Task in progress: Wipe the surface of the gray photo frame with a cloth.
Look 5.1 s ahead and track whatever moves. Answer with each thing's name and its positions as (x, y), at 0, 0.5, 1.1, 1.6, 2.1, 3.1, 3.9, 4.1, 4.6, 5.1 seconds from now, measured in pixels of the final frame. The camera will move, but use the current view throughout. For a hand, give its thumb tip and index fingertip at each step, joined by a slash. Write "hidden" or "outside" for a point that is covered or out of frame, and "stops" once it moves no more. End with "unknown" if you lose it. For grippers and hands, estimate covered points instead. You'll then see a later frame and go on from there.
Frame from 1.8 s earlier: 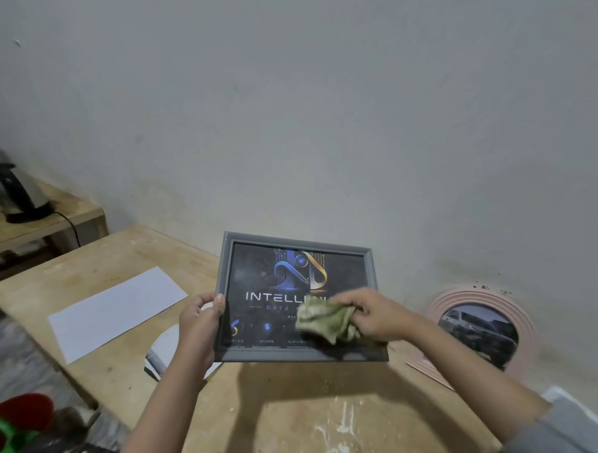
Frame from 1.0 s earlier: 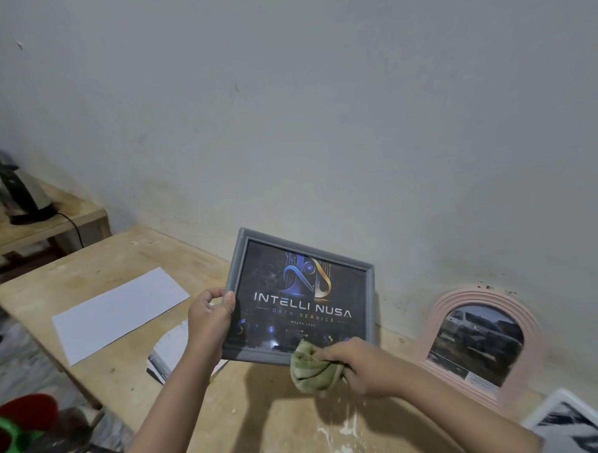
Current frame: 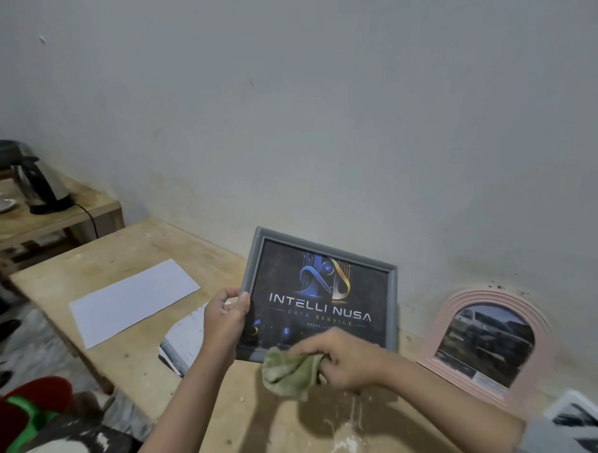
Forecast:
gray rectangular photo frame: (320, 304) (326, 307) (326, 305) (324, 301) (325, 299) (334, 316) (312, 310) (301, 302) (292, 295) (279, 292)
green cloth: (290, 373) (296, 288) (286, 263) (271, 323) (289, 262) (271, 227) (336, 259) (356, 258) (369, 257) (355, 310)
left hand: (246, 292)/(246, 292) (248, 295)/(249, 297) (250, 295)/(252, 294) (250, 291)/(252, 287) (251, 288)/(253, 283) (260, 296)/(263, 299) (228, 303)/(233, 305) (219, 297)/(224, 296) (208, 293)/(217, 296) (200, 293)/(205, 294)
right hand: (327, 358)/(279, 354) (333, 318)/(293, 278) (321, 278)/(288, 245) (302, 341)/(262, 314) (327, 276)/(288, 240) (306, 251)/(270, 219) (362, 265)/(333, 254) (380, 259)/(355, 252) (405, 284)/(371, 254) (393, 338)/(350, 308)

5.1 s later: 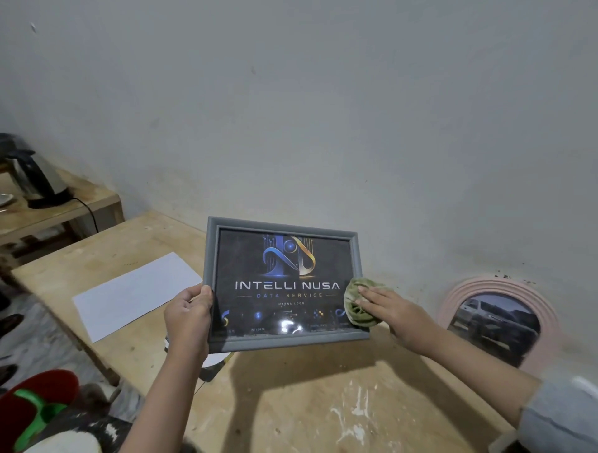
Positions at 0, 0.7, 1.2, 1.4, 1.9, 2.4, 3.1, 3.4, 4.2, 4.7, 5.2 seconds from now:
gray rectangular photo frame: (286, 284) (279, 275) (292, 268) (296, 274) (290, 275) (302, 291) (287, 293) (287, 308) (190, 277) (150, 273) (165, 271)
green cloth: (362, 302) (377, 301) (353, 300) (329, 311) (279, 338) (285, 243) (252, 324) (246, 342) (239, 281) (246, 260) (248, 267)
left hand: (207, 286)/(212, 287) (210, 286)/(213, 286) (225, 281)/(228, 284) (236, 281)/(238, 284) (238, 290)/(240, 295) (254, 296)/(256, 303) (229, 287)/(242, 309) (229, 295)/(232, 311) (121, 278)/(135, 282) (75, 271)/(88, 276) (92, 265)/(104, 268)
right hand: (401, 329)/(357, 300) (397, 320)/(380, 291) (376, 333)/(361, 295) (351, 337)/(336, 304) (294, 350)/(274, 329) (303, 257)/(281, 233) (270, 348)/(245, 323) (268, 358)/(241, 346) (249, 285)/(227, 265) (245, 262)/(244, 258) (246, 276)/(243, 259)

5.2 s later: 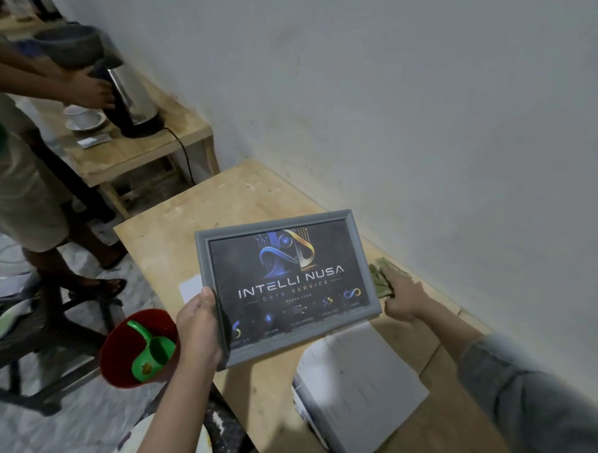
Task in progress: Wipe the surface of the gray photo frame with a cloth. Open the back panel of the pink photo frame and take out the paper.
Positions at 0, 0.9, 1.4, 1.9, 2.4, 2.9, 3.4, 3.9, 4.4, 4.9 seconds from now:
gray rectangular photo frame: (289, 284) outside outside outside outside stops
left hand: (207, 285)/(223, 294) (519, 326)/(500, 318) (529, 305)/(525, 317) (512, 325)/(488, 339) outside outside outside outside outside outside
right hand: (390, 303)/(380, 268) outside outside outside outside outside outside outside outside outside

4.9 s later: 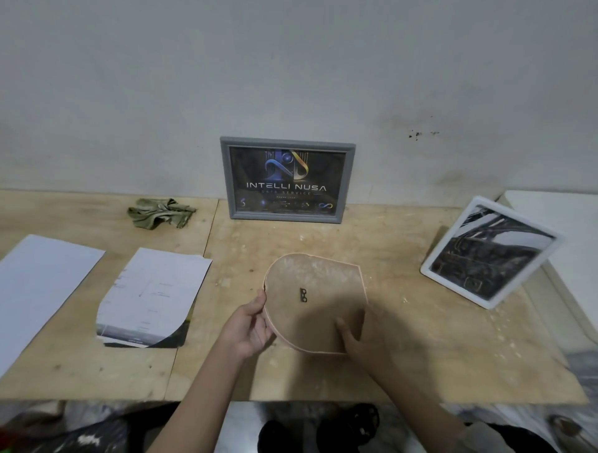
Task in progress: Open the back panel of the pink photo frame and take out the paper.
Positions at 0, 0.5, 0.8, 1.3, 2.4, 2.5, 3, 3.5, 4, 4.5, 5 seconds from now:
pink arched photo frame: (315, 306) (305, 310) (309, 319) (313, 324) (310, 318) stops
brown arched back panel: (316, 304) (305, 307) (310, 320) (316, 325) (315, 308) (321, 307) (420, 343) (458, 348) (462, 350) (447, 339) (447, 339)
left hand: (267, 293)/(278, 293) (266, 298)/(264, 296) (255, 298)/(261, 294) (257, 298)/(266, 299) (260, 309)/(265, 310) (266, 309)/(272, 311) (359, 334)/(365, 340) (430, 356)/(384, 324) (380, 324)/(372, 320) (293, 316)/(273, 299) (283, 318)/(270, 296)
right hand: (334, 318)/(360, 309) (324, 319)/(337, 288) (295, 296)/(251, 266) (295, 290)/(269, 274) (316, 269)/(332, 243) (347, 282)/(373, 268) (462, 326)/(488, 326) (476, 341)/(497, 335) (426, 331)/(434, 303) (330, 312)/(341, 290) (329, 318)/(338, 287)

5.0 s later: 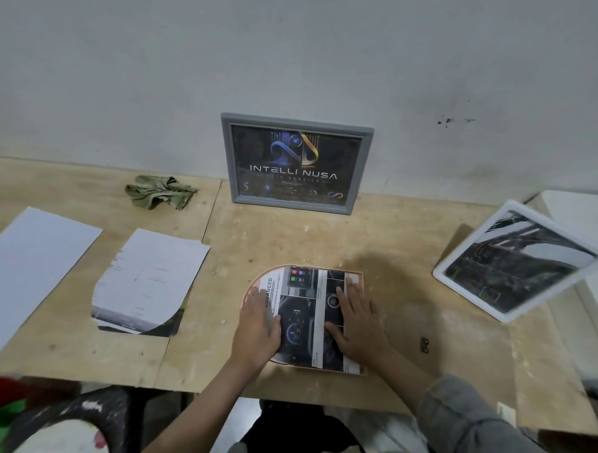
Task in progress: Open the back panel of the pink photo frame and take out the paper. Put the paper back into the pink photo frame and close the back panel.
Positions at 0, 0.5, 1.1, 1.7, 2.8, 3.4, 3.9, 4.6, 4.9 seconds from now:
car brochure paper: (306, 318) (306, 317) (306, 317) (296, 298) (38, 284) (40, 281) (39, 275) stops
left hand: (278, 315)/(266, 290) (290, 320)/(265, 287) (275, 302)/(260, 290) (245, 296)/(246, 297) outside (17, 309)/outside (100, 313)/(91, 315) (130, 316)/(106, 292) (129, 320)/(108, 292)
right hand: (326, 319)/(340, 285) (325, 324)/(339, 292) (326, 324)/(339, 291) (344, 285)/(345, 275) (17, 253)/(31, 234) (84, 249)/(105, 242) (149, 278)/(166, 240) (144, 282)/(160, 249) (135, 280)/(161, 239)

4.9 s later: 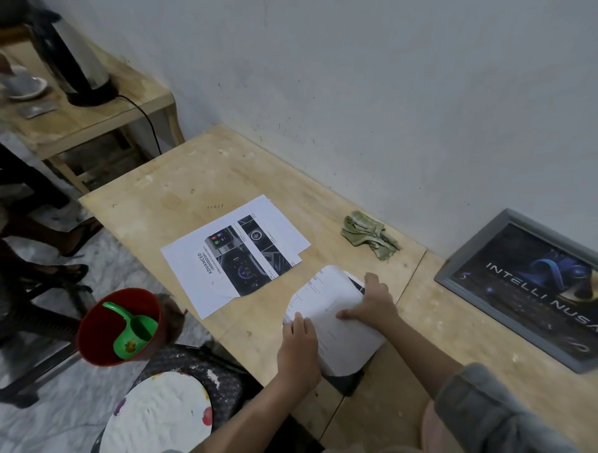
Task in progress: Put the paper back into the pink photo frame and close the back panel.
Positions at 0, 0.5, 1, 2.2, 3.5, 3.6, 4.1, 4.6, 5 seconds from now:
white arch-cut paper: (334, 319) (355, 311) (465, 413) outside (459, 431) (459, 431) (459, 431) hidden hidden
left hand: (314, 350)/(306, 311) (325, 344)/(304, 325) (426, 397)/(407, 370) outside/(491, 414) outside outside outside outside (471, 452)/(448, 422)
right hand: (335, 315)/(364, 285) (383, 301)/(383, 291) (535, 429)/(533, 423) outside outside outside outside outside outside

